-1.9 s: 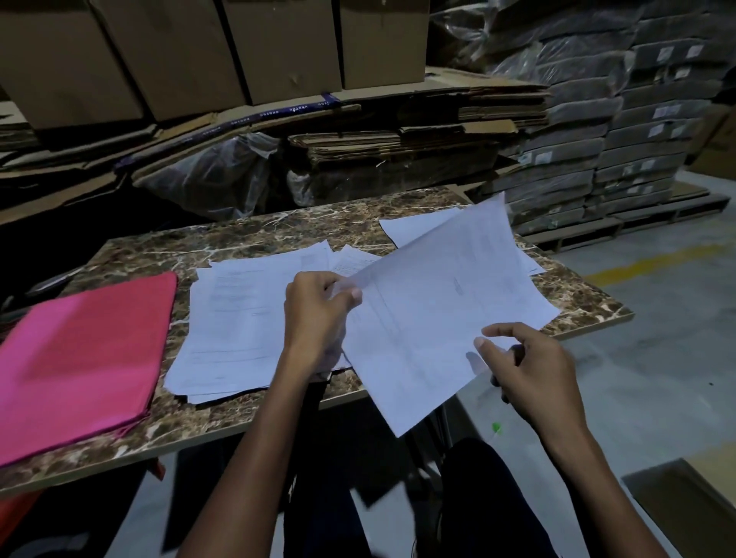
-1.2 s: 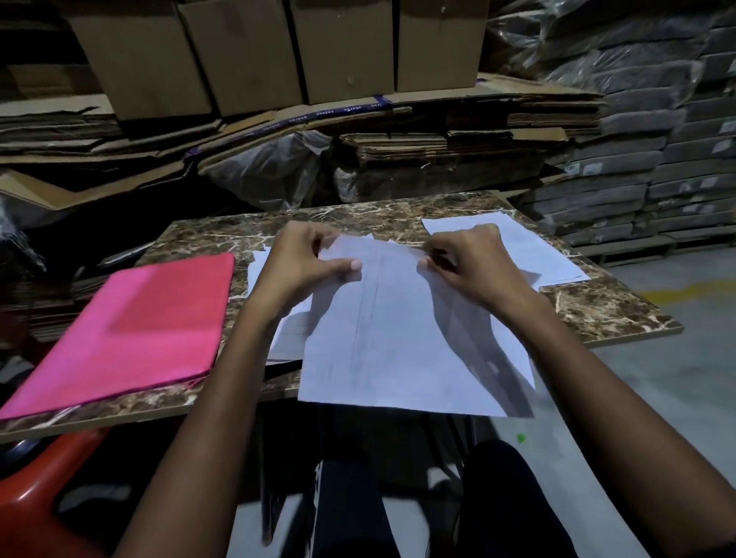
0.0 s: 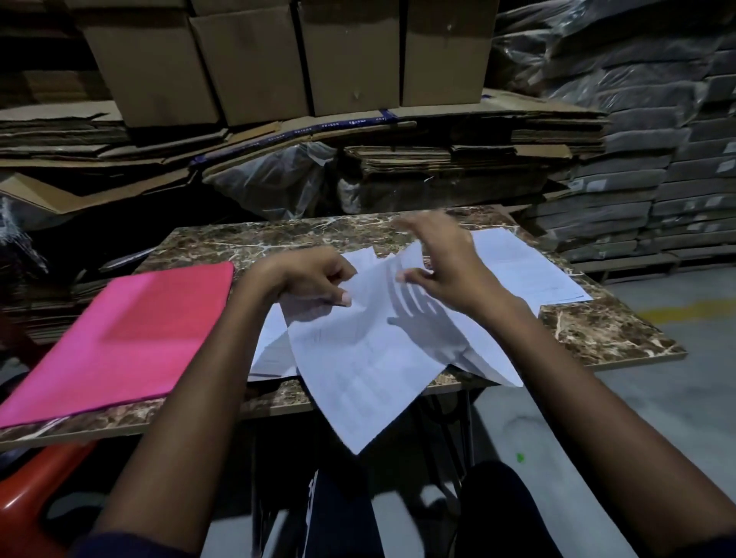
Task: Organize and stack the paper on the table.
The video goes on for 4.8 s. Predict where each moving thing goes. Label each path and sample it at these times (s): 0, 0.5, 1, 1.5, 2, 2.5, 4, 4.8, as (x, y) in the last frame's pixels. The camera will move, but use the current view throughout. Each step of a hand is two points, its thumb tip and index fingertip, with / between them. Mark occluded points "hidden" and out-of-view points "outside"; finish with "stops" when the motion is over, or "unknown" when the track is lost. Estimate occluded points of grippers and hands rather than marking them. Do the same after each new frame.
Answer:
white sheet with faint print: (370, 345) (383, 301) (367, 269) (328, 269) (318, 309) (312, 314) stops
printed form with black logo: (483, 345) (483, 345) (483, 345) (483, 345) (483, 345) (483, 345) (529, 292) (432, 230)
left hand: (349, 303)/(344, 305) (329, 259)/(284, 197) (318, 291)/(316, 282) (280, 280)/(270, 265) (286, 310)/(259, 291) (385, 313)/(373, 295) (524, 234)/(525, 235) (362, 199)/(363, 215)
right hand: (398, 280)/(394, 232) (424, 247)/(433, 257) (429, 255)/(422, 261) (385, 256)/(388, 265) (355, 286)/(376, 270) (448, 287)/(462, 272) (596, 274)/(596, 273) (480, 277)/(494, 274)

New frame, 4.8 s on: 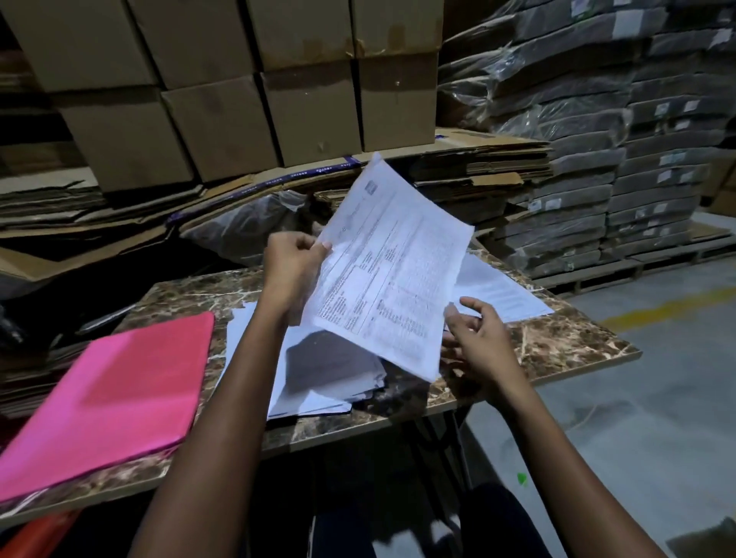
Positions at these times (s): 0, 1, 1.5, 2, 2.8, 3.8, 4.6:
printed form with black logo: (389, 265) (298, 323) (300, 347) (289, 353) stops
white sheet with printed table: hidden hidden hidden hidden hidden (411, 350) (467, 364)
printed sheet with QR code: (492, 290) (492, 290) (492, 290) (492, 290) (445, 302) (505, 365) (484, 359)
left hand: (327, 242)/(329, 256) (256, 337)/(250, 311) (265, 352)/(260, 335) (418, 329)/(410, 321) (474, 307)/(463, 314) (507, 301)/(489, 288) (447, 308)/(437, 317)
right hand: (440, 302)/(455, 298) (356, 328)/(363, 310) (346, 343)/(354, 330) (476, 326)/(477, 314) (526, 342)/(530, 327) (572, 394)/(565, 388) (560, 353)/(589, 341)

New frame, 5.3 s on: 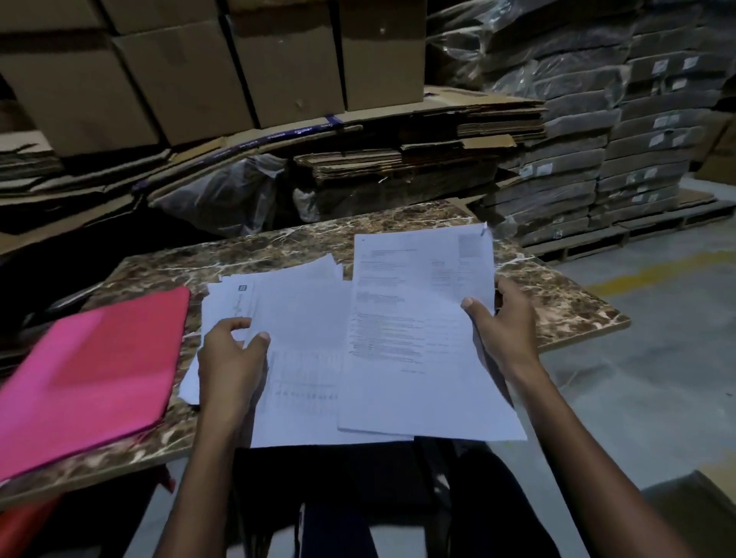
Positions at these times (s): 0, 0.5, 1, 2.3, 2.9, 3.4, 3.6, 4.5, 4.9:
white sheet with printed table: (316, 362) (272, 340) (277, 328) (236, 337) hidden hidden hidden hidden hidden
printed sheet with QR code: (423, 328) (401, 321) (400, 323) (374, 339) (297, 301) (277, 327) (276, 327) (293, 264) (308, 237)
stack of white papers: (230, 322) (230, 322) (230, 322) (230, 322) (230, 322) (269, 334) (268, 334) (282, 261) (293, 226)
left hand: (264, 332)/(252, 320) (210, 325)/(218, 320) (227, 317)/(200, 309) (303, 326)/(297, 316) (223, 307)/(206, 289) (236, 330)/(206, 313) (228, 313)/(206, 323) (253, 260)/(247, 248) (263, 231)/(249, 223)
right hand: (467, 301)/(473, 282) (431, 292)/(432, 276) (432, 293)/(435, 277) (414, 299)/(420, 279) (360, 304)/(368, 271) (320, 323)/(340, 303) (318, 308)/(346, 309) (343, 242)/(343, 230) (346, 232)/(364, 209)

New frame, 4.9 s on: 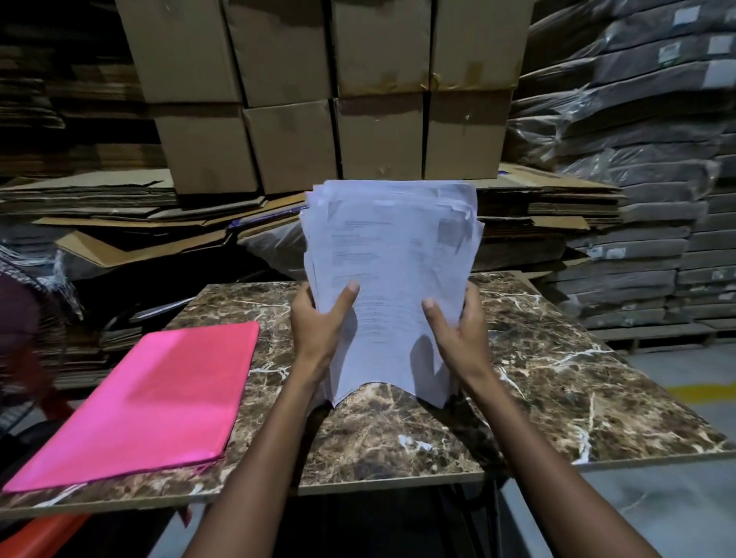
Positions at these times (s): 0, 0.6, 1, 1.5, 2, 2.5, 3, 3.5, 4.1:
stack of white papers: (389, 293) (384, 291) (385, 291) (383, 292) (382, 296) (381, 295) (382, 303) stops
left hand: (350, 288)/(338, 279) (341, 262)/(328, 252) (343, 281)/(340, 287) (344, 237)/(311, 232) (347, 233)/(287, 208) (347, 231)/(332, 201) (341, 263)/(302, 233) (360, 333)/(348, 320) (360, 339)/(342, 326)
right hand: (428, 302)/(446, 281) (428, 276)/(447, 258) (428, 278)/(435, 268) (430, 233)/(454, 209) (421, 242)/(479, 200) (419, 223)/(445, 200) (422, 258)/(458, 225) (406, 332)/(416, 319) (421, 328)/(436, 310)

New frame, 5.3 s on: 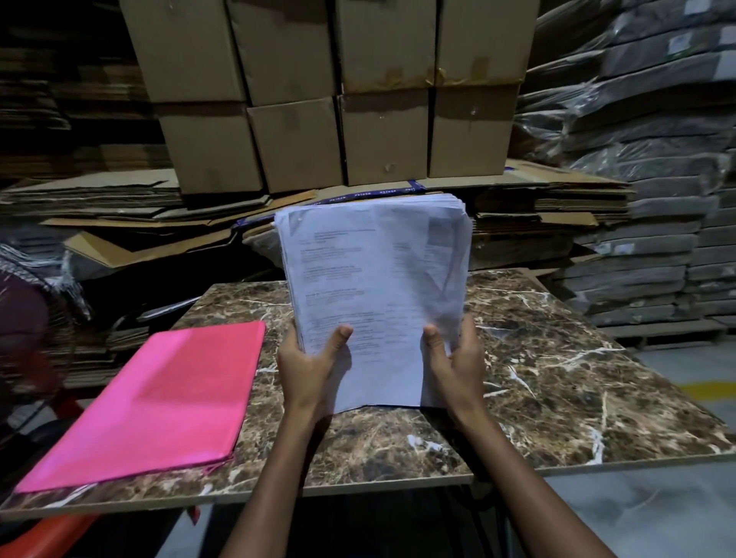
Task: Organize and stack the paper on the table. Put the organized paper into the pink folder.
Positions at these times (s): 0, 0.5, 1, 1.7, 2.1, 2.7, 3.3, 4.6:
printed sheet with QR code: (377, 305) (393, 302) (387, 304) (383, 381) (387, 378) (410, 377) (450, 378) (461, 383)
stack of white papers: (377, 303) (393, 302) (387, 304) (383, 383) (388, 381) (410, 379) (450, 380) (461, 386)
pink zip folder: (159, 400) (159, 400) (159, 400) (159, 400) (159, 400) (194, 401) (290, 397) (273, 396)
left hand: (348, 324)/(327, 318) (365, 321)/(344, 315) (363, 316)/(349, 321) (355, 352)/(329, 385) (315, 369)/(297, 381) (278, 381)/(264, 387) (346, 382)/(335, 402) (294, 358)/(297, 383)
right hand: (429, 325)/(440, 321) (435, 325)/(451, 311) (431, 322)/(440, 310) (416, 369)/(411, 359) (423, 371)/(433, 378) (445, 367)/(466, 371) (484, 377)/(510, 374) (365, 417)/(334, 414)

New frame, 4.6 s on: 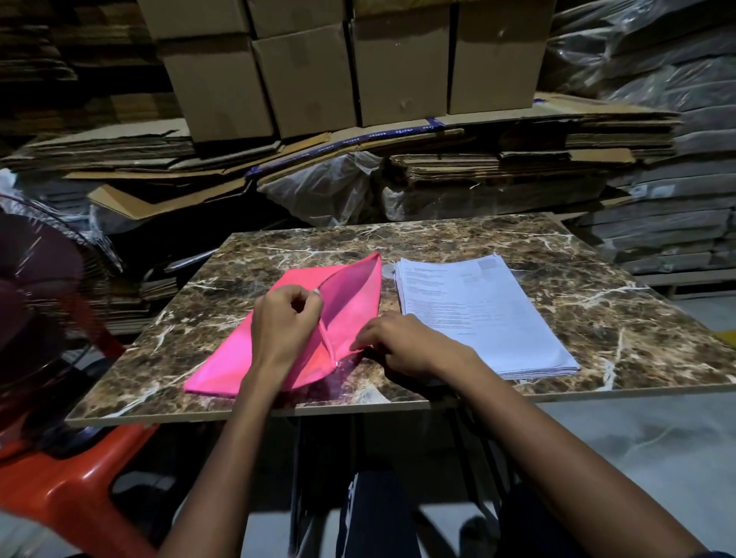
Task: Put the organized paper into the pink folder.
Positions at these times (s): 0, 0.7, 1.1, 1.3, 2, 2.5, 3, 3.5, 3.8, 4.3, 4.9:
printed sheet with QR code: (477, 313) (477, 313) (471, 314) (474, 313) (479, 318) (484, 303) (484, 299) (463, 322) (453, 344) (441, 317) (439, 322)
stack of white papers: (477, 316) (477, 316) (470, 317) (474, 315) (479, 321) (484, 308) (483, 305) (462, 330) (452, 350) (440, 323) (439, 327)
pink zip folder: (293, 328) (307, 333) (307, 333) (307, 333) (307, 333) (307, 333) (311, 333) (294, 330) (280, 325) (302, 336) (315, 322)
left hand: (312, 294)/(315, 316) (403, 302)/(389, 306) (420, 320)/(406, 313) (418, 321)/(410, 317) (417, 326)/(414, 327) (369, 313)/(357, 329) (370, 329)/(359, 339) (336, 311)/(335, 330) (323, 303)/(318, 324) (354, 323)/(335, 337) (364, 365)/(370, 362)
right hand: (380, 350)/(351, 347) (517, 287)/(537, 285) (498, 295)/(520, 307) (498, 292)/(510, 296) (494, 310)/(505, 322) (512, 311)/(505, 295) (506, 314)/(493, 305) (489, 326)/(475, 323) (479, 334)/(465, 333) (462, 320)/(452, 324) (460, 316)/(457, 315)

